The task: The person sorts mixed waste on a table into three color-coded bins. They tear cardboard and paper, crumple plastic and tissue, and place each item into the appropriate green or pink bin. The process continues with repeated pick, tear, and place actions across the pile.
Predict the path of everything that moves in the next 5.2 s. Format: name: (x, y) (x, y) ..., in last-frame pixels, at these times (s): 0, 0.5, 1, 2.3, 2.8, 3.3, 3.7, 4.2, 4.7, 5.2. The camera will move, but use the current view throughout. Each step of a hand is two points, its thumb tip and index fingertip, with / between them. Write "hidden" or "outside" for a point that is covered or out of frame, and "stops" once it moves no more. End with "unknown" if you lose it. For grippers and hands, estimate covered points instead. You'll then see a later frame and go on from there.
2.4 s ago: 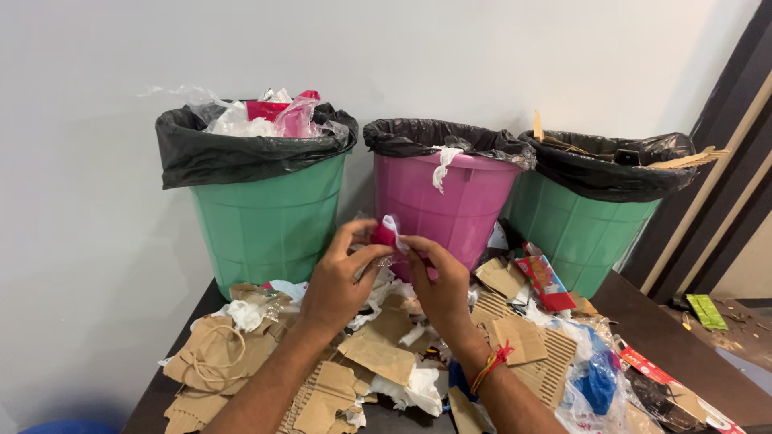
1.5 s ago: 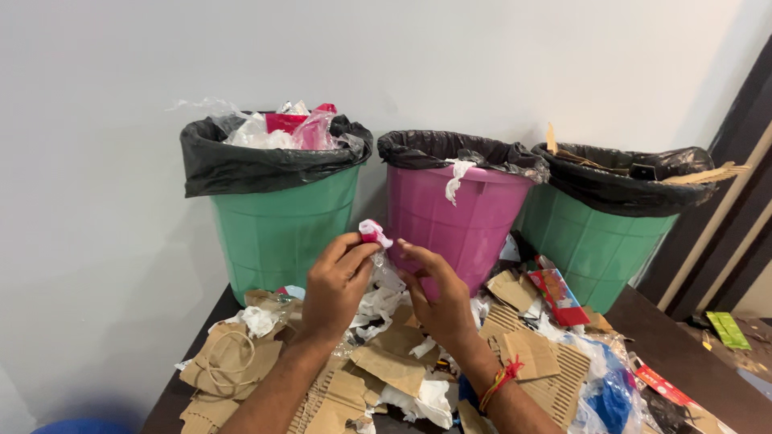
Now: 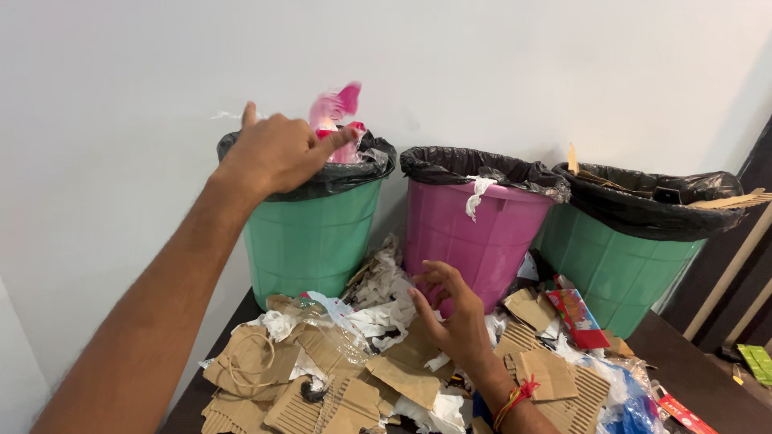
pink and white printed plastic wrapper: (334, 108) (300, 103) (237, 131) stops
folded brown paper piece: (408, 370) (408, 370) (408, 370) (413, 268) (411, 266) (404, 264) (405, 261) (429, 200) (520, 84) hidden
left hand: (349, 132)/(295, 177) (328, 92)/(301, 139) (391, 214)/(367, 238) (396, 257)/(392, 254) (408, 282)/(401, 249) (378, 252)/(371, 257) (366, 250)/(363, 229) (380, 259)/(351, 214) (392, 271)/(375, 224) (392, 274)/(386, 231)
right hand: (413, 294)/(426, 262) (416, 292)/(427, 263) (430, 281)/(438, 261) (427, 278)/(440, 262) (437, 271)/(446, 262) (455, 271)/(446, 260) (454, 271)/(444, 259) (482, 249)/(472, 234) (549, 148)/(547, 118) (538, 150)/(528, 133)

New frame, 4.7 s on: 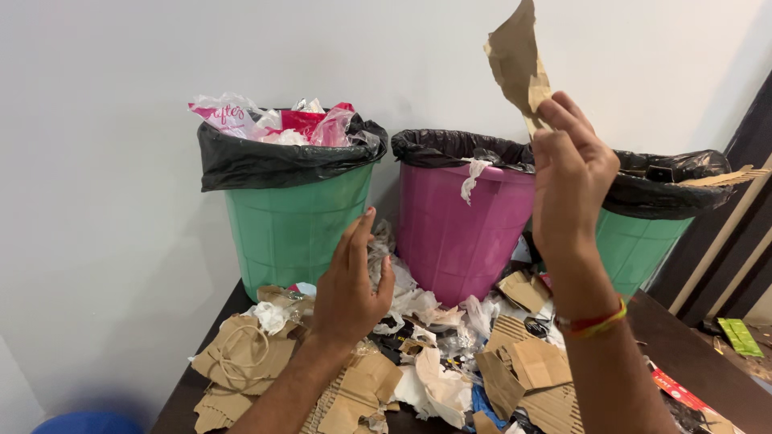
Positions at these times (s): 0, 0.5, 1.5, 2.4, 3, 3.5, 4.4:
crumpled white tissue: hidden hidden hidden (405, 286) (415, 255) (439, 243) (402, 304)
translucent white plastic bag: hidden hidden hidden hidden (414, 301) (414, 273) (371, 231)
left hand: (387, 259)/(369, 212) (387, 263)/(381, 219) (377, 266)/(392, 235) (387, 268)/(388, 241) (390, 282)/(388, 256) (407, 284)/(401, 266) (356, 249)/(363, 245)
right hand: (546, 131)/(544, 100) (535, 134)/(524, 117) (401, 302)/(400, 265) (411, 289)/(408, 262) (446, 254)/(441, 240) (468, 248)/(453, 230) (429, 280)/(416, 267)

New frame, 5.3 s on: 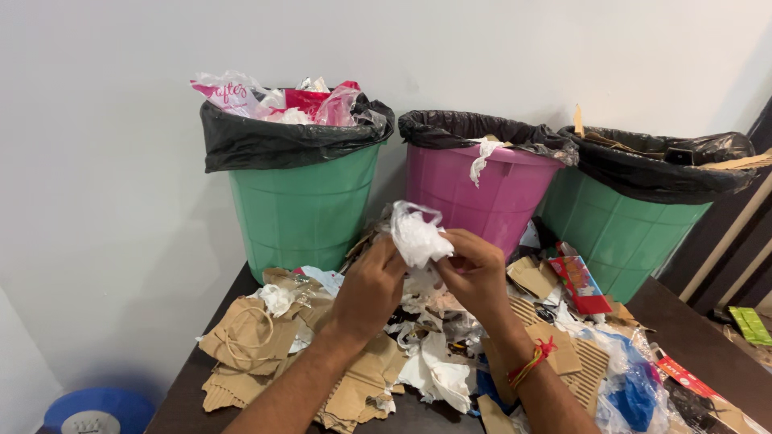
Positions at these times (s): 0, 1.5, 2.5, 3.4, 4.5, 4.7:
translucent white plastic bag: (417, 236) (319, 59) (284, 103) (323, 90) stops
left hand: (404, 265)/(417, 242) (396, 254)/(390, 201) (399, 258)/(402, 213) (401, 268)/(404, 242) (390, 262)/(403, 250) (386, 261)/(402, 251)
right hand: (434, 258)/(431, 235) (353, 88)/(339, 58) (280, 172)/(313, 132) (414, 207)/(409, 194) (430, 291)/(427, 270) (433, 300)/(433, 285)

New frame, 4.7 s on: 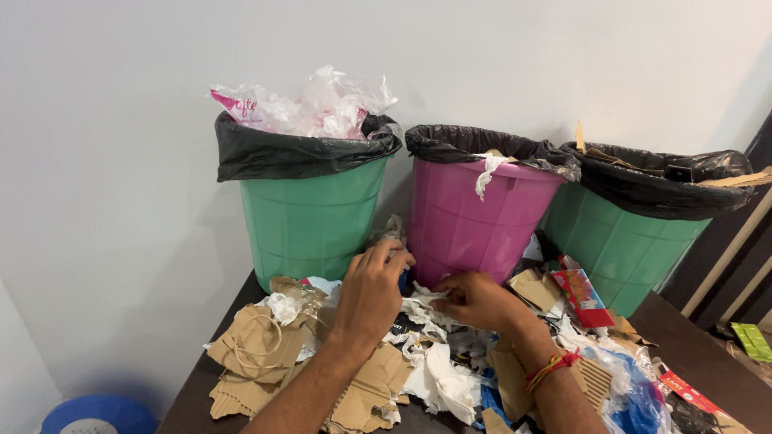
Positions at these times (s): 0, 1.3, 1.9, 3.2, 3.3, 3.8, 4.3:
crumpled white tissue: (425, 301) (434, 281) (438, 267) (476, 193) (494, 169) (530, 99) (502, 130)
left hand: (392, 269)/(407, 260) (424, 290)/(420, 261) (419, 282)/(420, 264) (400, 257)/(393, 228) stops
right hand: (437, 308)/(437, 293) (442, 278)/(436, 272) (438, 281)/(436, 267) (495, 206)/(495, 190) (513, 182)/(515, 170) (542, 110)/(554, 99) (518, 125)/(528, 117)

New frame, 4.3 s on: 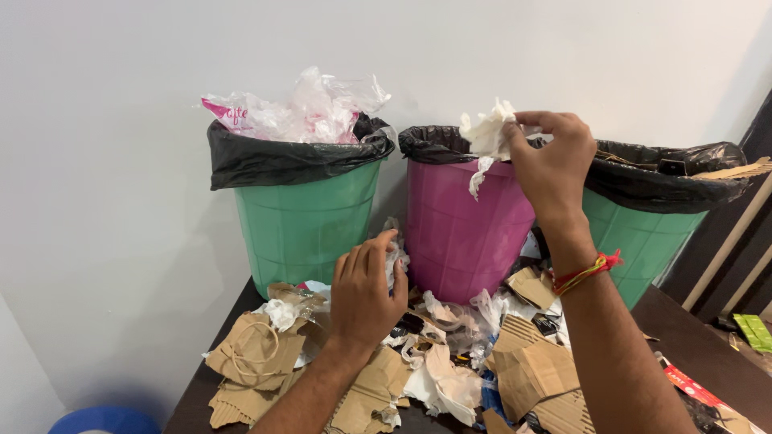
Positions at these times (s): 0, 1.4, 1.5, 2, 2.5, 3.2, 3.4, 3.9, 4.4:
small clear plastic cup: hidden hidden hidden (438, 297) (433, 284) (423, 273) (423, 273) (429, 267) (426, 250)
left hand: (397, 263)/(391, 233) (404, 271)/(404, 251) (405, 272)/(405, 250) (408, 274)/(407, 249) (430, 307)/(432, 257) (429, 298)/(417, 258) (428, 299)/(418, 256) (416, 284)/(422, 253) (413, 260)/(414, 237)
right hand: (509, 123)/(518, 115) (462, 262)/(453, 251) (451, 285)/(438, 274) (444, 314)/(440, 304) (432, 290)/(428, 274) (438, 278)/(433, 293) (438, 279)/(427, 280) (438, 280)/(432, 263) (430, 267)/(422, 252)

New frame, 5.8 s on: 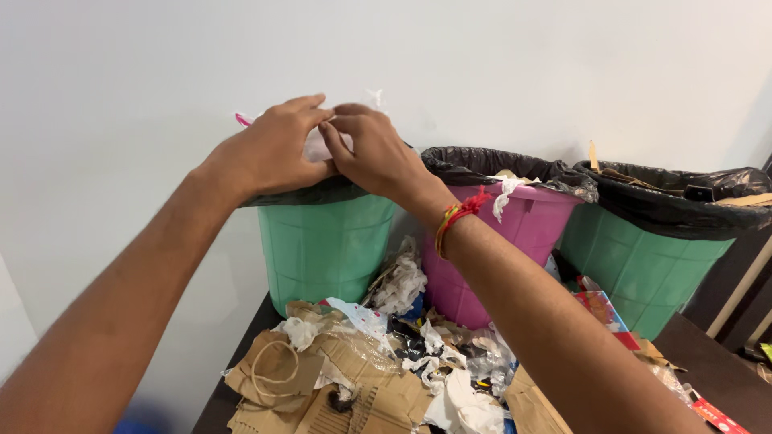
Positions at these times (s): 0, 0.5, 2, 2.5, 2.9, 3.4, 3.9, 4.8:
corrugated cardboard piece: (368, 407) (368, 407) (368, 407) (368, 407) (368, 407) (403, 363) (408, 349) (445, 317)
brown paper bag piece with twine handle: (274, 371) (274, 371) (274, 371) (274, 371) (274, 371) (274, 371) (358, 369) (378, 419)
left hand: (333, 166)/(332, 112) (342, 191)/(322, 180) (406, 216)/(421, 166) (406, 290)/(407, 273) (377, 298)/(379, 282) (371, 312)/(376, 302) (401, 293)/(397, 311) (424, 322)/(415, 287)
right hand: (324, 129)/(322, 130) (316, 154)/(355, 191) (405, 209)/(406, 218) (414, 294)/(414, 291) (362, 421)/(330, 373) (360, 426)/(321, 395) (433, 347)/(414, 335) (463, 303)/(464, 286)

